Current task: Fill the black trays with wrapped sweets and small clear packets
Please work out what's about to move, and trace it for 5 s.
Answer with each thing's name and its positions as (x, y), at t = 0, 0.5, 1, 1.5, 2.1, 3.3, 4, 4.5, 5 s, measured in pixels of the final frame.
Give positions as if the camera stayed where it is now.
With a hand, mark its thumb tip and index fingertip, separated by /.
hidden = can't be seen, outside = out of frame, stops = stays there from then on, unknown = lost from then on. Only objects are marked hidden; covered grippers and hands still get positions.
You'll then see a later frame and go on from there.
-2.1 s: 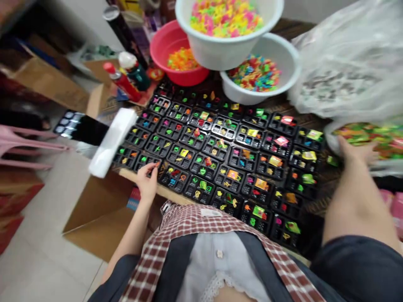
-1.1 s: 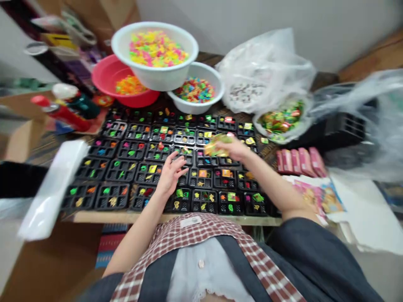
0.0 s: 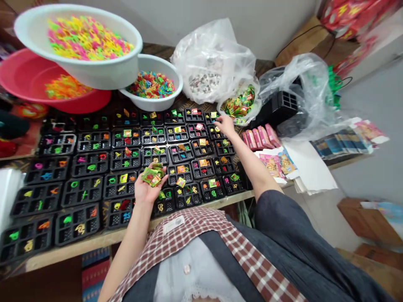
handful of colourful wrapped sweets: (152, 174) (154, 183) (153, 193) (150, 209) (91, 251) (60, 226) (59, 220) (64, 204) (63, 180)
left hand: (145, 169)/(153, 162) (148, 174)/(155, 172) (156, 184)/(155, 183) (153, 206)/(151, 200) (94, 240)/(100, 235) (62, 217)/(63, 217) (61, 208)/(63, 210) (68, 197)/(64, 196) (66, 169)/(70, 169)

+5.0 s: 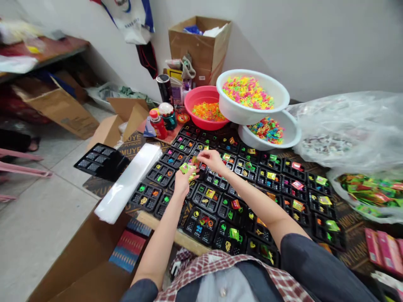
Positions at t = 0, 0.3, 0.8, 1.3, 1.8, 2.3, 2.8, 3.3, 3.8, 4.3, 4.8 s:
handful of colourful wrapped sweets: (188, 171) (187, 166) (190, 169) (186, 168) (184, 168) (184, 169) (185, 172) (185, 171) (184, 169) (179, 173) (165, 206)
yellow-green wrapped sweet: hidden hidden hidden hidden hidden hidden hidden hidden hidden (176, 158) (160, 170)
left hand: (197, 166)/(193, 164) (193, 161)/(191, 159) (198, 164)/(195, 163) (185, 160)/(185, 161) (182, 161)/(183, 162) (183, 163)/(182, 160) (185, 162)/(183, 160) (185, 162)/(184, 162) (182, 161)/(183, 161) (176, 166)/(175, 165) (164, 196)/(161, 195)
right hand: (198, 156)/(197, 158) (215, 132)/(213, 134) (187, 164)/(188, 163) (188, 139)/(187, 138) (189, 129)/(188, 131) (179, 145)/(179, 145) (184, 133)/(184, 128) (188, 133)/(191, 132) unknown

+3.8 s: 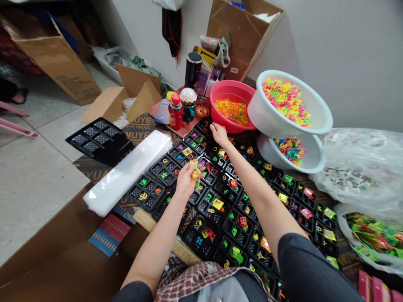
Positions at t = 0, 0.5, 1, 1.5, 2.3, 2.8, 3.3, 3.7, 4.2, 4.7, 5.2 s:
handful of colourful wrapped sweets: (196, 171) (190, 176) (169, 211) (156, 220) (196, 224) (236, 251) hidden hidden hidden hidden hidden
yellow-green wrapped sweet: hidden (190, 157) (168, 166) hidden hidden hidden hidden hidden hidden hidden hidden
left hand: (195, 161)/(195, 161) (189, 168)/(188, 165) (171, 200)/(166, 197) (158, 204)/(155, 206) (200, 224)/(200, 218) (265, 290)/(276, 274) outside/(309, 301) (306, 283)/(311, 275) (346, 203)/(345, 198) (356, 188)/(354, 187) (347, 200)/(343, 200)

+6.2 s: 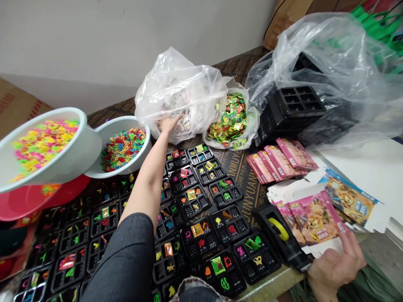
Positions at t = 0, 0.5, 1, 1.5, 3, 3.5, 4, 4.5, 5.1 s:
handful of small clear packets: hidden (176, 124) hidden hidden outside outside outside outside outside
small clear packet: hidden hidden hidden hidden hidden hidden outside (241, 294) (270, 272)
left hand: (183, 118)/(169, 115) (187, 128)/(180, 119) (174, 109)/(172, 108) unknown
right hand: (330, 252)/(344, 230) (330, 251)/(343, 228) (332, 253)/(338, 229) outside/(402, 279) (269, 248)/(266, 253) (252, 261)/(249, 249) (212, 295)/(213, 285) (238, 263)/(240, 256) (230, 263)/(232, 269)

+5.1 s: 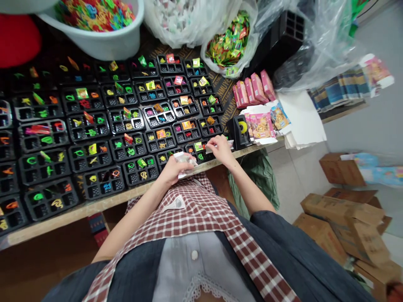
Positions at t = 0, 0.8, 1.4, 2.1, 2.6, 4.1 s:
handful of small clear packets: (184, 164) (165, 158) (156, 154) (142, 159) (154, 167) (121, 184)
small clear packet: hidden (198, 154) (218, 151) stops
small clear packet: hidden hidden (172, 159) (193, 156) (206, 154) (206, 154)
left hand: (196, 166)/(193, 160) (172, 153)/(170, 147) (158, 148)/(155, 143) (148, 151)/(145, 147) (161, 160)/(160, 155) (134, 180)/(132, 173)
right hand: (207, 143)/(207, 147) (196, 149)/(196, 153) (175, 153)/(176, 153) (180, 152)/(178, 156) (162, 166)/(162, 164) (125, 176)/(125, 168)

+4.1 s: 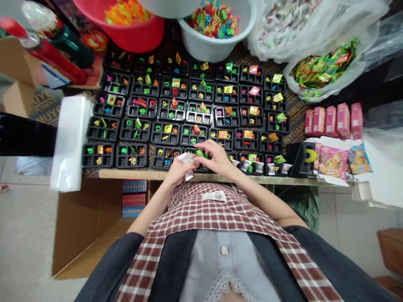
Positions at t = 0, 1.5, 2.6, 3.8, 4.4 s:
handful of small clear packets: (187, 164) (144, 174) (147, 171) (130, 172) (107, 186)
left hand: (200, 165)/(197, 158) (154, 168)/(151, 163) (142, 157)/(142, 158) (121, 160)/(128, 158) (87, 177)/(101, 172)
right hand: (193, 158)/(193, 152) (175, 159)/(177, 161) (142, 175)/(140, 173) (132, 168)/(129, 164) (117, 160)/(120, 162)

